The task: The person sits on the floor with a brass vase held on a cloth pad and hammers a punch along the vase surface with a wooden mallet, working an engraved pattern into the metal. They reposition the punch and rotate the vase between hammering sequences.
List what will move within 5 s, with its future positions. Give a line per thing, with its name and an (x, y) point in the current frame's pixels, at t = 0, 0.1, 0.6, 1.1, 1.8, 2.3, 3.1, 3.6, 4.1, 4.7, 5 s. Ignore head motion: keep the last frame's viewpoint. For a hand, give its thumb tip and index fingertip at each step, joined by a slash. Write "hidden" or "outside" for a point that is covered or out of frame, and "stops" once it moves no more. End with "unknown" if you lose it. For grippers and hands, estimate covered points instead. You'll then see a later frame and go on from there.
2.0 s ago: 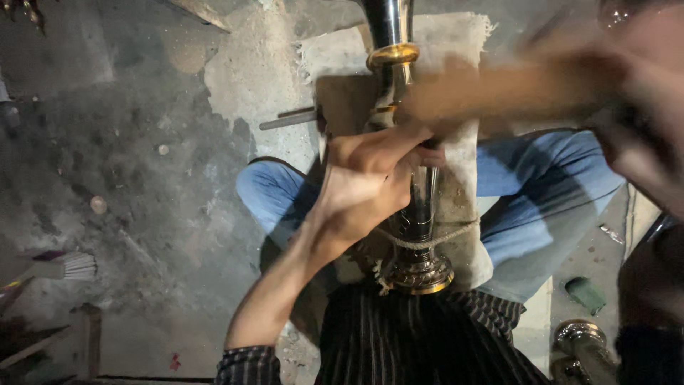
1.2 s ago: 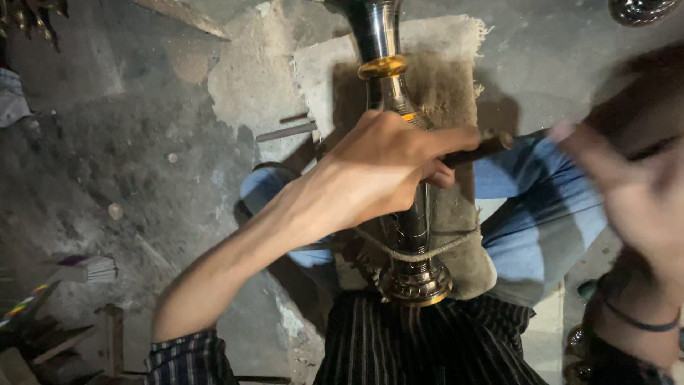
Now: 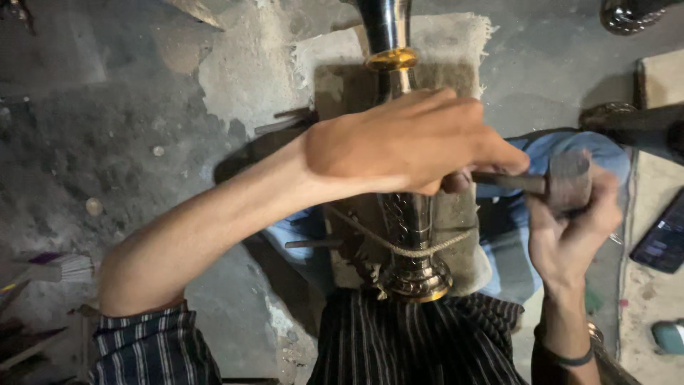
wooden mallet: (570, 184) (626, 192) outside (552, 94) (669, 9) (458, 85) (577, 123) (575, 178) (628, 202) (644, 153) (668, 138)
metal engraving punch: (497, 180) (496, 176) (463, 122) (376, 96) (392, 138) (428, 139) (486, 141) (501, 171) (502, 178) (503, 150) (488, 138)
left hand: (446, 171)/(526, 159) (446, 168)/(521, 152) (426, 131)/(484, 105) (397, 109)/(394, 103) (409, 143)/(404, 128) (418, 141)/(416, 128) (444, 136)/(493, 125) (479, 174)/(546, 152) (452, 150)/(521, 159) (445, 135)/(530, 129) (439, 127)/(508, 114)
right hand: (538, 187)/(579, 172) (553, 187)/(608, 169) (596, 121)/(627, 94) (523, 125)/(552, 73) (579, 62)/(555, 37) (555, 87)/(485, 54) (559, 147)/(585, 124) (533, 174)/(564, 169) (586, 190)/(661, 179) (582, 163)/(623, 121) (623, 142)/(623, 135)

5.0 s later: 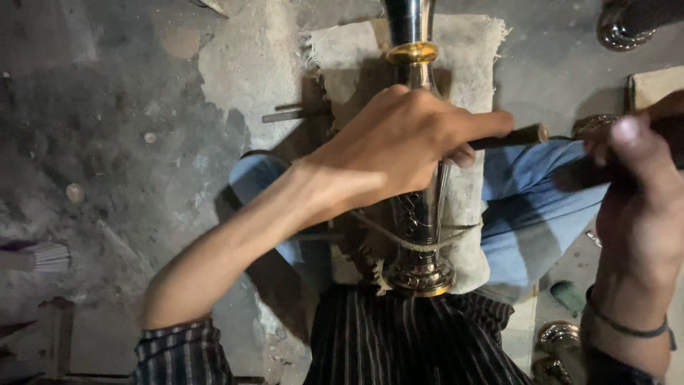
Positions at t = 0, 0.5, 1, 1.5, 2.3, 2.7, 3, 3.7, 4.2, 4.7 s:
wooden mallet: (657, 150) (640, 39) (445, 103) (595, 147) (602, 150) (540, 158) (571, 77) (445, 79) outside (668, 169)
metal engraving punch: (494, 140) (445, 118) (462, 131) (479, 144) (496, 138) (386, 114) (404, 128) (435, 127) (503, 120) (519, 148)
left hand: (446, 127)/(515, 116) (427, 133)/(444, 108) (404, 148)/(414, 143) (444, 142)/(477, 139) (476, 138)/(530, 113) (413, 141)/(402, 132) (422, 141)/(412, 115) (440, 140)/(438, 127) (481, 129)/(510, 104) (489, 151)/(558, 131)
right hand: (616, 151)/(615, 145) (533, 96)/(539, 44) (504, 106)/(500, 28) (522, 160)/(547, 152) (546, 161)/(593, 133) (500, 159)/(523, 160) (546, 109)/(600, 52) (542, 98)/(543, 24) (609, 138)/(622, 95) (595, 191)/(647, 183)

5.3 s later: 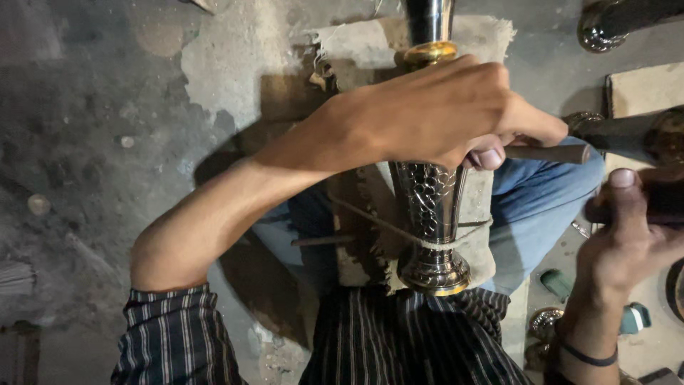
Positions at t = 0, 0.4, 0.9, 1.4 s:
wooden mallet: (654, 200) (651, 149) (650, 92) (500, 67)
metal engraving punch: (529, 153) (516, 136) (485, 119) (449, 116)
left hand: (488, 131)/(569, 125) (477, 119)/(530, 113) (470, 129)/(487, 112) (444, 123)/(457, 112)
right hand: (613, 177)/(627, 186) (600, 173)/(612, 155) (617, 102)/(607, 74) (583, 82)/(551, 45)

